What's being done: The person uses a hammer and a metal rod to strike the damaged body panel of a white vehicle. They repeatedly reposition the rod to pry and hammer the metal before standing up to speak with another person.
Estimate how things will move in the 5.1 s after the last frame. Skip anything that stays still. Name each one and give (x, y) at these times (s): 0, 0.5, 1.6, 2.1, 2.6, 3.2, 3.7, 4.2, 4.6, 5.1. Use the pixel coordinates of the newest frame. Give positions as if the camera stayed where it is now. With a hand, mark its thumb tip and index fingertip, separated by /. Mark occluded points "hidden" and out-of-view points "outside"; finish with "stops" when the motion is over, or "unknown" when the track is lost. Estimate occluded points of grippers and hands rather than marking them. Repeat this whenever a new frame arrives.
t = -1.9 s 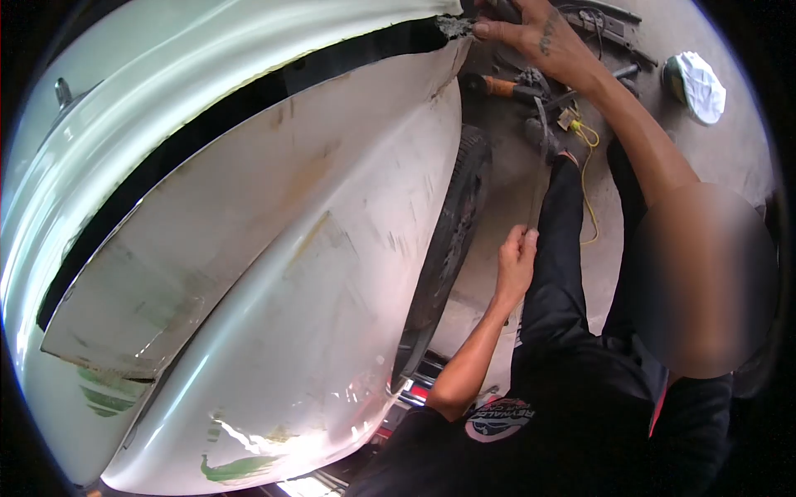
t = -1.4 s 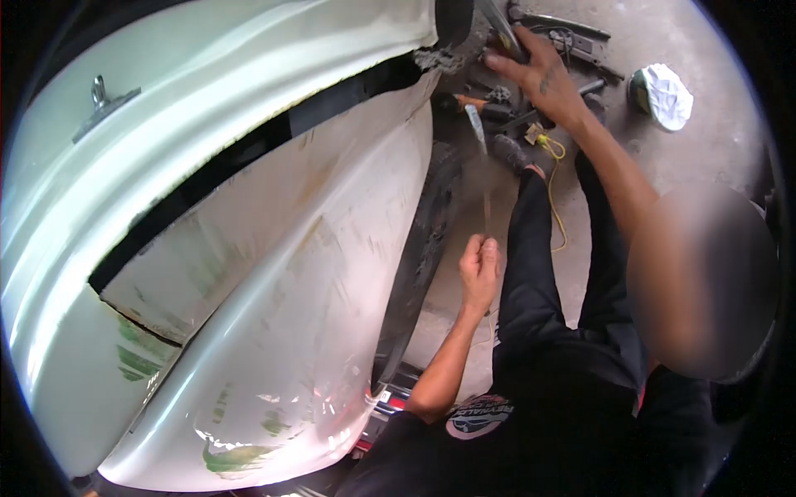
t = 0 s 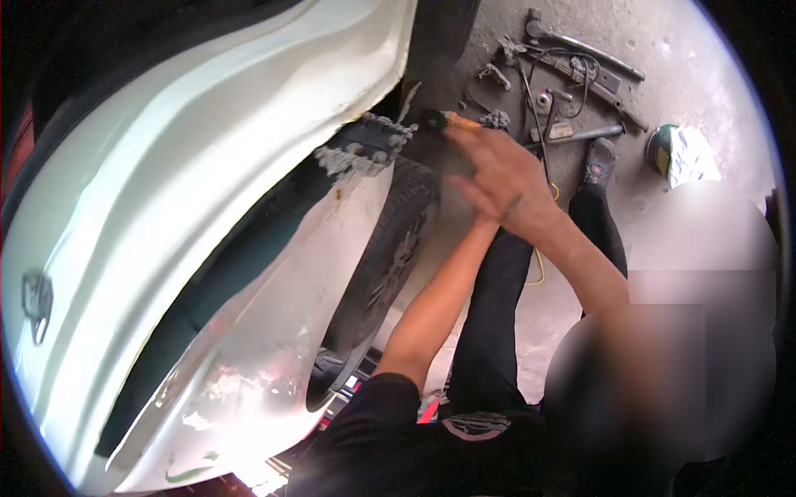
left hand: (501, 168)/(499, 158) (340, 162)/(389, 144) (387, 173)/(417, 150) (389, 145)/(411, 133) (378, 149)/(394, 118) (388, 150)/(399, 148) (489, 253)/(495, 236) (452, 302)/(453, 287) (453, 300)/(453, 284) (472, 269)/(467, 254)
right hand: (463, 171)/(462, 129) (385, 159)/(384, 143) (388, 158)/(392, 131) (388, 154)/(378, 121) (385, 161)/(384, 130) (384, 159)/(385, 128) (401, 171)/(398, 137) (562, 307)/(571, 295) (497, 324)/(502, 310) (550, 182)/(559, 172)

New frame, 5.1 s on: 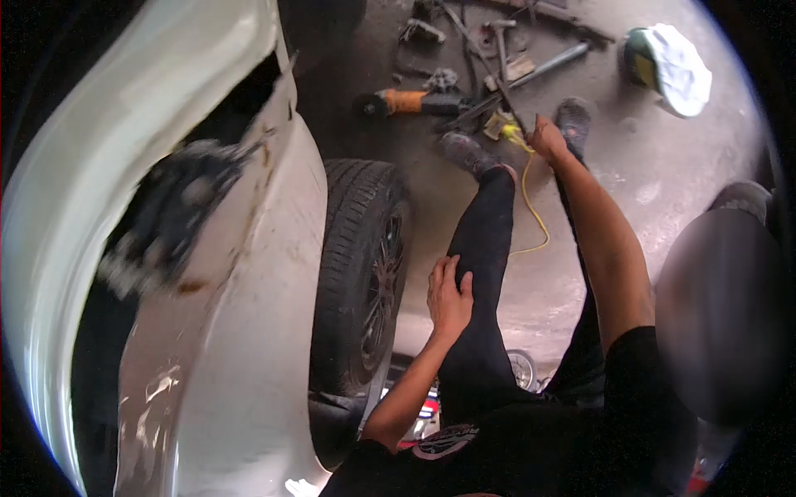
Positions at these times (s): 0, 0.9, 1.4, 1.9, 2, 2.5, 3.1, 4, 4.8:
left hand: (466, 272)/(454, 254) outside unknown

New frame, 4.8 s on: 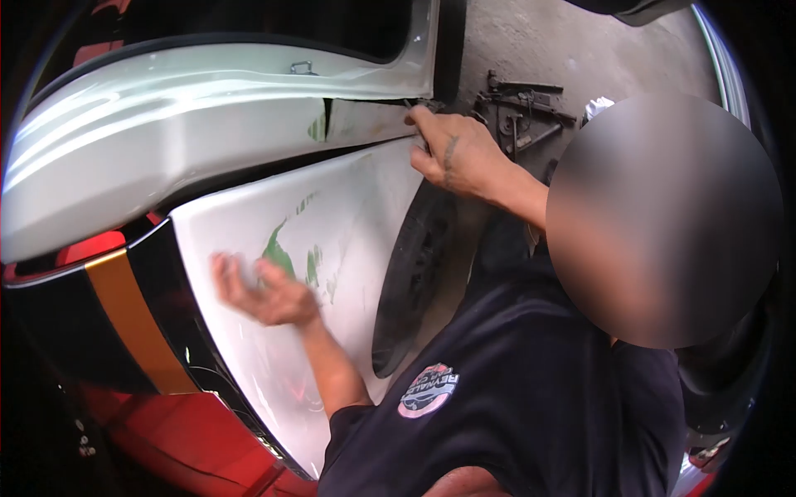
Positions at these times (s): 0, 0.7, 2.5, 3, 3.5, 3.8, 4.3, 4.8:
long metal pry rod: (414, 116) (437, 123) (380, 123) (419, 90) (405, 126) (391, 82) (405, 113) (401, 78)
small metal hammer: (514, 130) (514, 130) (510, 115) (565, 141) (599, 279) (584, 315) (590, 357) (549, 368)
left hand: (272, 250)/(246, 241) (454, 113)/(449, 125) (458, 136)/(436, 99) (420, 98)/(416, 120) (425, 100)/(419, 125) (411, 86)/(404, 62) (436, 92)/(430, 121) (427, 89)/(433, 83)
right hand: (420, 144)/(421, 124) (547, 157)/(544, 151) (504, 130)/(506, 129) (567, 167)/(561, 158) (600, 265)/(600, 263) (577, 291)/(587, 284) (582, 337)/(583, 334) (541, 345)/(546, 340)

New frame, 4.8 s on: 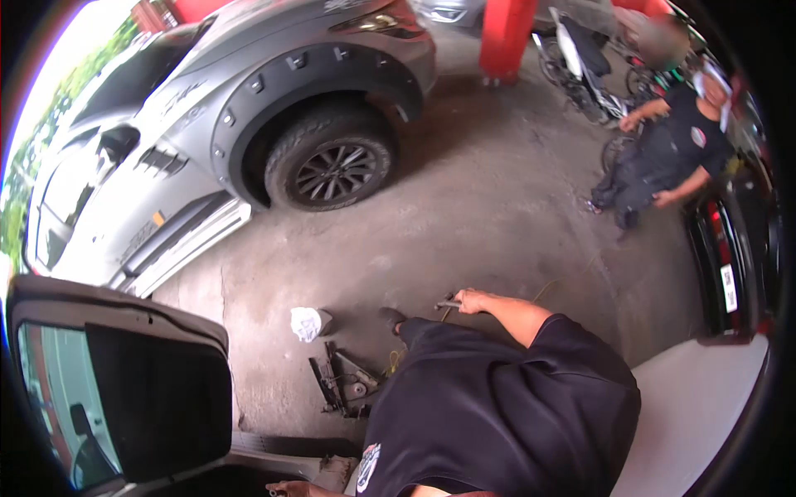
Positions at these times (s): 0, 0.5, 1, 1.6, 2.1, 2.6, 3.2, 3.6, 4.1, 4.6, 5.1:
long metal pry rod: (275, 492) hidden hidden hidden (280, 485) (279, 483) stops
small metal hammer: (451, 303) (507, 317) (483, 297) (490, 302) (483, 307) stops
left hand: (277, 481)/(279, 476) (300, 465)/(300, 462) (289, 469)/(289, 467) (271, 475)/(270, 472) (273, 476)/(274, 473) (276, 473)/(275, 470) (272, 472)/(276, 470) (274, 473)/(272, 469) (273, 474)/(283, 475) (276, 473)/(273, 469) (275, 468)/(279, 467)
right hand: (461, 307)/(459, 302) (516, 319)/(517, 317) (494, 300)/(494, 298) (497, 304)/(496, 301) (492, 310)/(491, 304) stops

